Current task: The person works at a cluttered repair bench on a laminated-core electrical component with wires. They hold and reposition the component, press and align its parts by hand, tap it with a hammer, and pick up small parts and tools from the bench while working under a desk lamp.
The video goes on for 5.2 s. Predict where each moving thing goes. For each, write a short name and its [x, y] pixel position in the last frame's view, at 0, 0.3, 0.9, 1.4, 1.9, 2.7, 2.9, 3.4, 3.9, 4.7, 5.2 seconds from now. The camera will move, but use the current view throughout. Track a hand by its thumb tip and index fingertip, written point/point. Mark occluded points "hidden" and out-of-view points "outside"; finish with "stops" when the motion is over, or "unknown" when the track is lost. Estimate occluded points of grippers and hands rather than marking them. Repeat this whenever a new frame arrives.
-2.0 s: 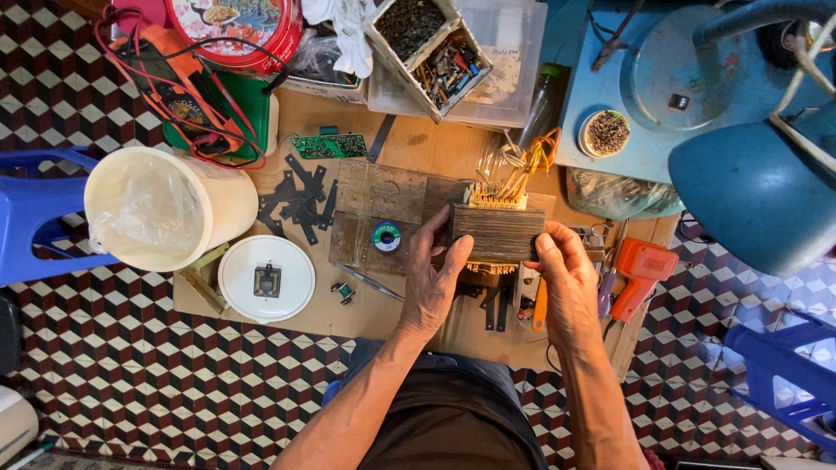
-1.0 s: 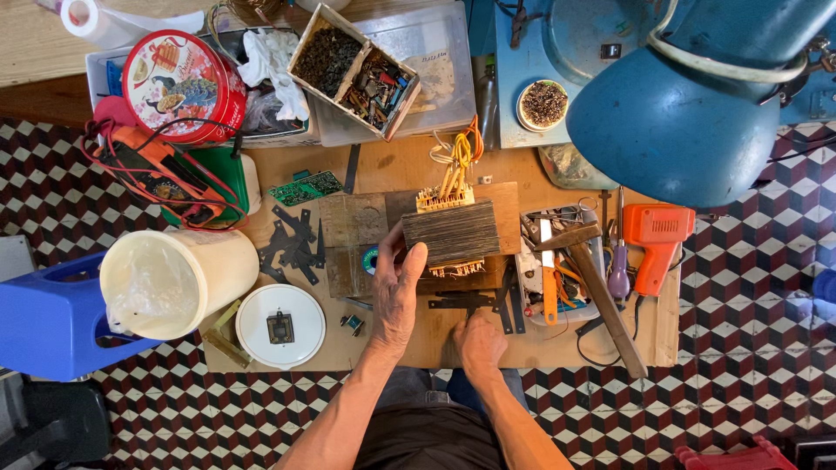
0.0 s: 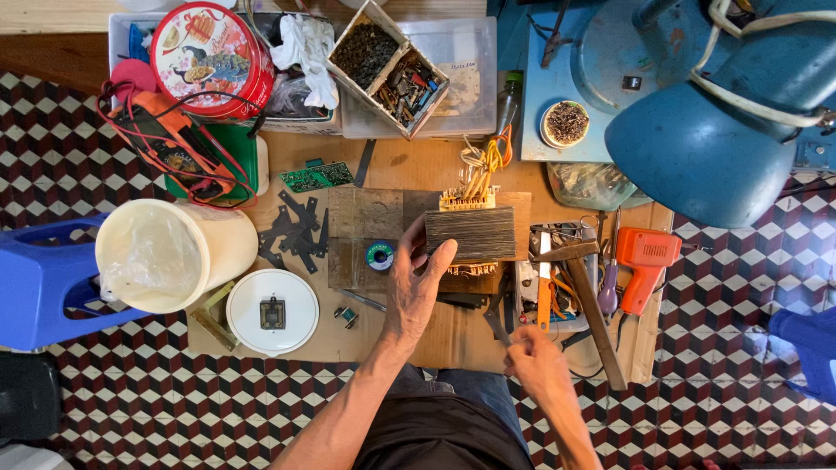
hammer with wooden handle: [585, 298] [585, 298] [585, 298] [585, 298] [585, 298] [585, 298] [585, 298] [585, 298] [594, 296] [508, 325] [430, 329]
thin dark metal lamination strip: [498, 326] [570, 280] [535, 248] [524, 248] [520, 244] [521, 242] [512, 241] hidden hidden hidden hidden
left hand: [447, 251]/[430, 219] [470, 250]/[429, 216] [483, 251]/[430, 213] [486, 253]/[426, 216] [482, 254]/[419, 220] [497, 252]/[424, 215] [497, 253]/[422, 214] [477, 248]/[430, 213] [456, 241]/[424, 201] [452, 264]/[437, 203] [446, 265]/[437, 199]
right hand: [515, 348]/[512, 342] [586, 298]/[581, 283] [568, 267]/[555, 240] [565, 265]/[549, 236] [548, 255]/[531, 234] [548, 246]/[544, 230] [528, 250]/[521, 230] [558, 269]/[559, 244] [579, 293]/[603, 268] [515, 303]/[538, 265] [452, 304]/[461, 264]

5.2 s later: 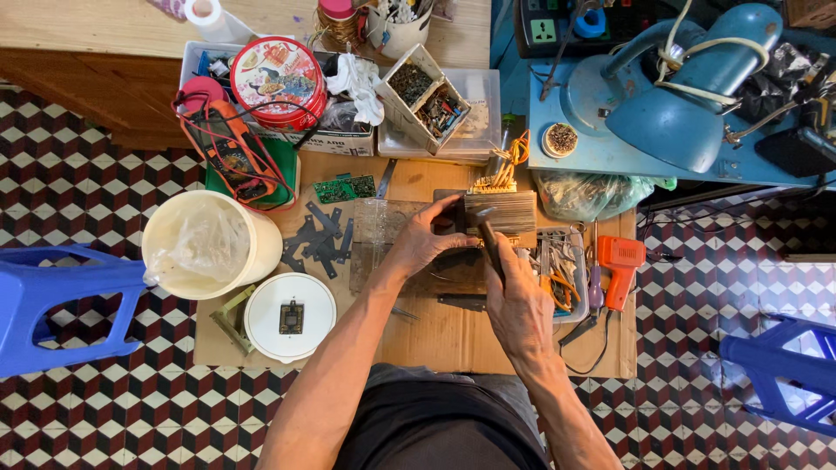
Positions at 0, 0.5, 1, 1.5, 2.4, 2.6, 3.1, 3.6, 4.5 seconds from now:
hammer with wooden handle: [495, 255] [596, 290] [598, 284] [595, 287] [583, 267] [562, 257] [513, 263] [444, 286] [440, 284]
left hand: [476, 244]/[461, 197] [502, 233]/[494, 188] [500, 234]/[498, 194] [502, 233]/[499, 193] [501, 232]/[500, 192] [478, 215]/[458, 173] [401, 288]/[381, 269] [429, 238]/[436, 237] [433, 228]/[448, 245]
right hand: [490, 266]/[499, 228] [567, 263]/[556, 254] [560, 253]/[555, 232] [557, 260]/[544, 240] [551, 269]/[567, 235] [543, 266]/[552, 233] [507, 266]/[512, 230] [474, 281]/[468, 269] [515, 202]/[511, 190]

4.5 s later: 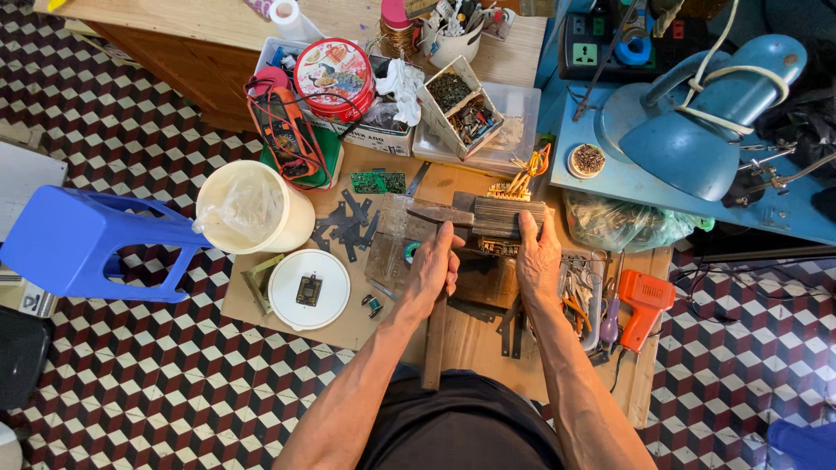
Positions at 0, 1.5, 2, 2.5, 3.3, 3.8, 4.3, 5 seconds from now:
hammer with wooden handle: [439, 277] [437, 261] [574, 296] [541, 246] [575, 320] stops
left hand: [444, 225]/[459, 246] [439, 208]/[456, 227] [541, 246]/[541, 225] [485, 226]/[481, 194] [478, 319]/[480, 308] [473, 268]/[458, 256] [460, 274]/[460, 269] [498, 301]/[500, 294]
right hand: [526, 212]/[527, 202] [528, 218]/[535, 205] [560, 309]/[578, 278] [536, 263]/[561, 226] [578, 338]/[599, 316] [530, 364]/[534, 348] [534, 366]/[539, 353] [527, 326]/[530, 311]

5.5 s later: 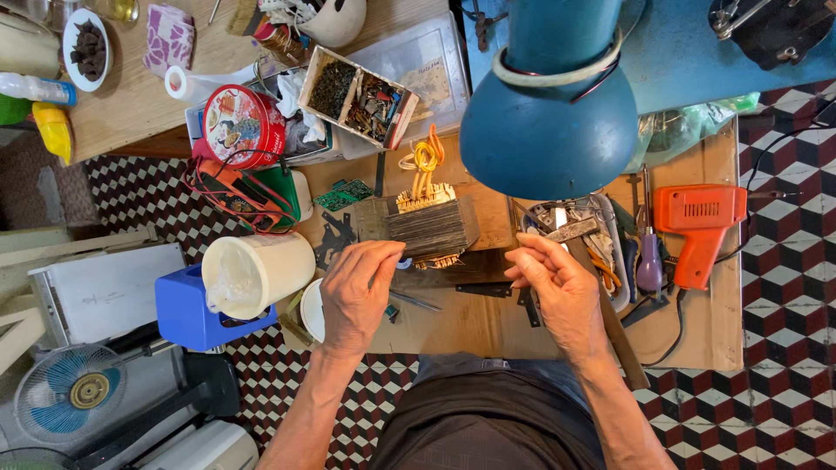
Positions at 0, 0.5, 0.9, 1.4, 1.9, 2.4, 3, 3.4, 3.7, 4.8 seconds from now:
thin dark metal lamination strip: [507, 256] [479, 252] [463, 245] [449, 243] [433, 246] [433, 248] [435, 240] [434, 239] [431, 242] hidden
left hand: [395, 256]/[395, 245] [404, 253]/[403, 242] [404, 252]/[405, 241] [405, 253]/[409, 238] [403, 260]/[413, 241] [401, 261]/[415, 238] [397, 257]/[424, 232] [402, 258]/[425, 230] [397, 249]/[363, 214] [399, 241]/[406, 222]
right hand: [523, 257]/[518, 235] [503, 250]/[493, 249] [485, 251]/[476, 245] [467, 247]/[468, 241] [446, 246]/[464, 246] [448, 250]/[459, 238] [451, 242]/[454, 236] [449, 241]/[452, 246] [448, 238]/[465, 239] [460, 308]/[458, 297]

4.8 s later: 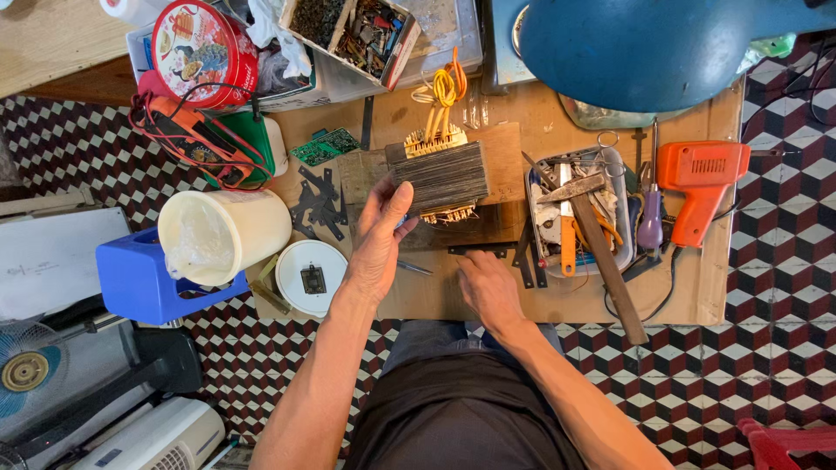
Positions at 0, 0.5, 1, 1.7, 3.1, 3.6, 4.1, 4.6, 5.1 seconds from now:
laminated transformer with yellow wires: [440, 179] [442, 176] [439, 180] [460, 187] [440, 172] [440, 172] [451, 171] [452, 179] [441, 190]
thin dark metal lamination strip: hidden hidden hidden hidden [505, 214] [504, 209] [517, 244] [541, 207] [535, 194]
left hand: [403, 191]/[405, 174] [402, 191]/[406, 171] [435, 205]/[389, 151] [560, 189]/[534, 184] [409, 291]/[411, 257] [415, 286]/[412, 248] [477, 202]/[463, 137] [471, 199]/[460, 136] [470, 202]/[458, 151]
right hand: [460, 268]/[458, 257] [457, 213]/[449, 195] [461, 224]/[452, 192] [460, 225]/[476, 189] [487, 210]/[531, 185] [490, 202]/[513, 200] [542, 247]/[538, 241] [588, 216]/[578, 206] [569, 199]/[559, 188]

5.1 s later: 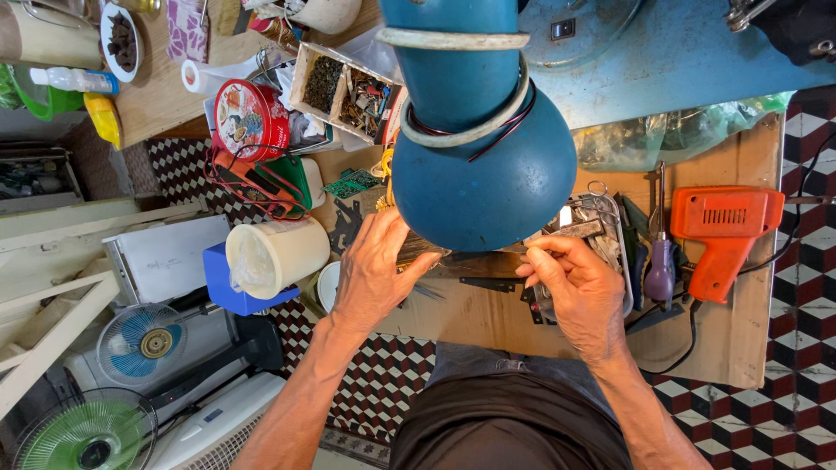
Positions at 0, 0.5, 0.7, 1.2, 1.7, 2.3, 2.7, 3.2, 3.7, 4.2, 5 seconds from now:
laminated transformer with yellow wires: [415, 244] [411, 246] [411, 245] [397, 235] [400, 234] [403, 235] [403, 235] [405, 235] stops
thin dark metal lamination strip: [503, 251] [499, 259] [498, 261] [486, 265] hidden hidden hidden hidden hidden hidden hidden
left hand: [435, 259]/[420, 216] [437, 257]/[418, 214] [436, 259]/[415, 217] [434, 261]/[419, 243] [406, 258]/[406, 239] [404, 260]/[406, 246] stops
right hand: [535, 258]/[528, 245] [523, 249]/[516, 242] [523, 248]/[514, 239] [518, 251]/[506, 237] [452, 253]/[445, 246] [457, 252]/[453, 241] [458, 253]/[454, 243] [458, 254]/[456, 243] [456, 254]/[455, 241] [453, 248]/[452, 233] [458, 245]/[459, 234]

